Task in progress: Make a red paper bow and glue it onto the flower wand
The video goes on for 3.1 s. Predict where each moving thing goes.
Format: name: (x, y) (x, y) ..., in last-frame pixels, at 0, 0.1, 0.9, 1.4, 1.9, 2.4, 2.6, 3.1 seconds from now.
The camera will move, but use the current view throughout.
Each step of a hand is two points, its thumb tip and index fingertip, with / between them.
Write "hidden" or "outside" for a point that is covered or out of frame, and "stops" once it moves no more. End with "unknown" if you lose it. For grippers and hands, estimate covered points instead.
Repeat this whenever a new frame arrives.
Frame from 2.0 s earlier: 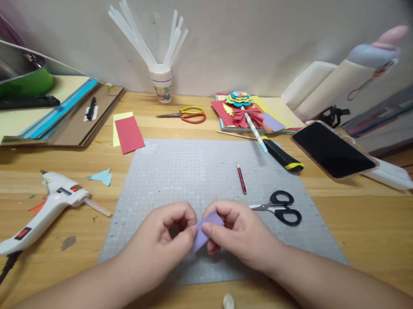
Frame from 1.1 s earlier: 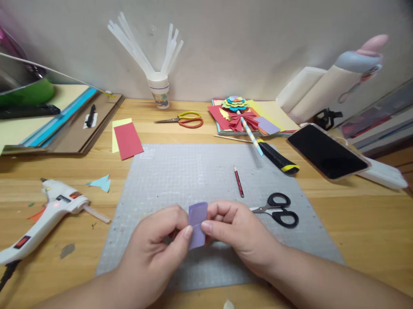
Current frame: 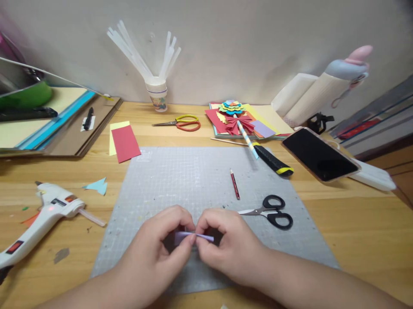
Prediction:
small purple paper square: (194, 237) (194, 235) (190, 241) (207, 221) (197, 239) (184, 227) (179, 215) (193, 214)
left hand: (191, 236)/(195, 240) (188, 238)/(192, 244) (184, 241)/(184, 248) (174, 211)/(172, 215) (189, 235)/(188, 248) (172, 227)/(169, 244) (167, 216)/(164, 230) (183, 213)/(179, 227)
right hand: (200, 239)/(199, 243) (200, 242)/(199, 246) (196, 244)/(200, 251) (210, 224)/(216, 228) (203, 235)/(202, 241) (214, 223)/(210, 230) (215, 207)/(214, 211) (197, 209)/(200, 215)

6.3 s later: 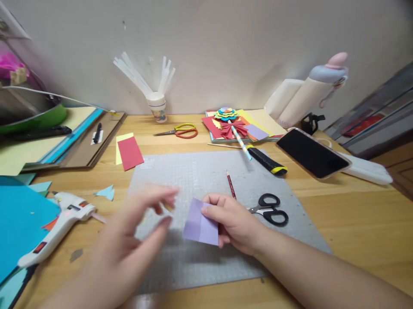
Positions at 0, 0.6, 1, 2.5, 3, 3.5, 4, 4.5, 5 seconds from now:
small purple paper square: (202, 223) (195, 215) (185, 207) (189, 212) (193, 213) (193, 215) (194, 215) (196, 237) (191, 223)
left hand: (161, 232)/(169, 208) (183, 225)/(189, 219) (173, 216)/(177, 212) (186, 217)/(176, 223) (189, 216)/(185, 220) (192, 216)/(186, 223) (193, 215)/(186, 223) (192, 232)/(184, 237) (193, 224)/(186, 222)
right hand: (198, 209)/(204, 215) (196, 205)/(198, 213) (196, 219)/(198, 205) (195, 210)/(193, 205) (193, 210)/(193, 208) (194, 211)/(195, 210) (194, 210)/(194, 210) (191, 228)/(199, 230) (200, 222)/(207, 239)

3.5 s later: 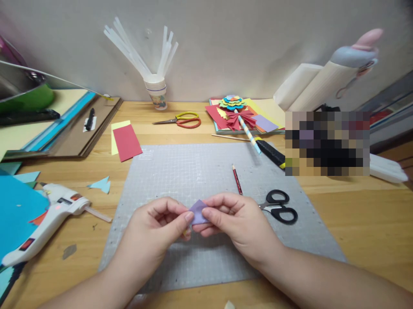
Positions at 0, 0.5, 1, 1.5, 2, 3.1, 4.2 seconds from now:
small purple paper square: (198, 213) (199, 213) (201, 237) (196, 222) (196, 227) (195, 238) (198, 214)
left hand: (196, 215)/(189, 221) (197, 214)/(189, 222) (197, 232)/(187, 237) (198, 223)/(189, 220) (196, 219)/(184, 231) (182, 215)/(175, 221) (199, 211)/(192, 224)
right hand: (199, 209)/(200, 208) (200, 208)/(199, 207) (195, 228)/(204, 229) (206, 221)/(214, 241) (206, 224)/(215, 245) (206, 236)/(218, 255) (204, 206)/(212, 226)

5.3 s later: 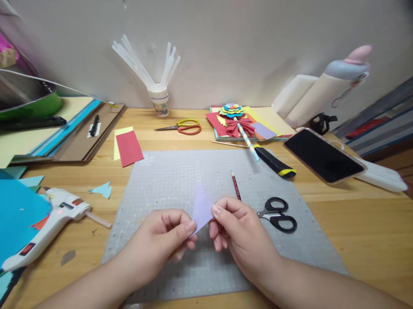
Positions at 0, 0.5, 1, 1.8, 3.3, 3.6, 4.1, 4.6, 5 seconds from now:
small purple paper square: (202, 210) (201, 209) (194, 221) (198, 233) (196, 221) (195, 223) (196, 222) (196, 224) (193, 234)
left hand: (203, 222)/(192, 245) (195, 221)/(183, 248) (187, 222)/(189, 228) (196, 221)/(191, 224) (195, 219)/(187, 226) (198, 225)/(191, 230) (188, 219)/(175, 227) (195, 220)/(187, 233) (190, 221)/(182, 236)
right hand: (210, 203)/(213, 223) (208, 205)/(213, 223) (200, 212)/(202, 239) (193, 229)/(193, 239) (195, 219)/(196, 226) (195, 224)/(197, 228) (197, 220)/(198, 227) (194, 219)/(199, 229) (194, 236)/(212, 247)

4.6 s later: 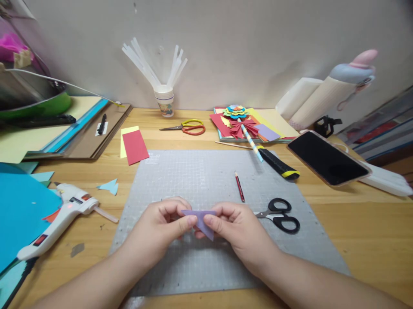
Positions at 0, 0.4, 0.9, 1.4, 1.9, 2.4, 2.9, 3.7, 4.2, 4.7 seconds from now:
small purple paper square: (201, 221) (199, 230) (196, 261) (198, 263) (199, 238) (199, 230) (200, 224) (204, 214) (204, 234) (202, 246)
left hand: (201, 216)/(193, 229) (195, 217)/(188, 231) (201, 242)/(178, 250) (193, 227)/(168, 253) (193, 220)/(188, 245) (199, 225)/(185, 246) (202, 224)/(195, 246) (200, 215)/(183, 236) (200, 226)/(190, 241) (192, 243)/(187, 250)
right hand: (200, 215)/(205, 226) (200, 233)/(217, 243) (196, 258)/(212, 263) (199, 258)/(212, 262) (201, 231)/(211, 240) (202, 226)/(213, 239) (204, 219)/(212, 235) (208, 215)/(216, 228) (198, 228)/(206, 237) (200, 243)/(206, 258)

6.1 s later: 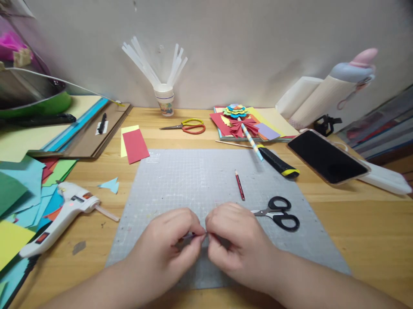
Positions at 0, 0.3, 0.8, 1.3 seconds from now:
small purple paper square: (201, 235) (204, 235) (203, 229) (200, 211)
left hand: (197, 236)/(202, 242) (197, 235)/(204, 242) (198, 227)/(199, 235) (193, 208)/(189, 211)
right hand: (212, 237)/(215, 247) (216, 233)/(219, 246) (220, 225)/(223, 233) (199, 220)/(197, 221)

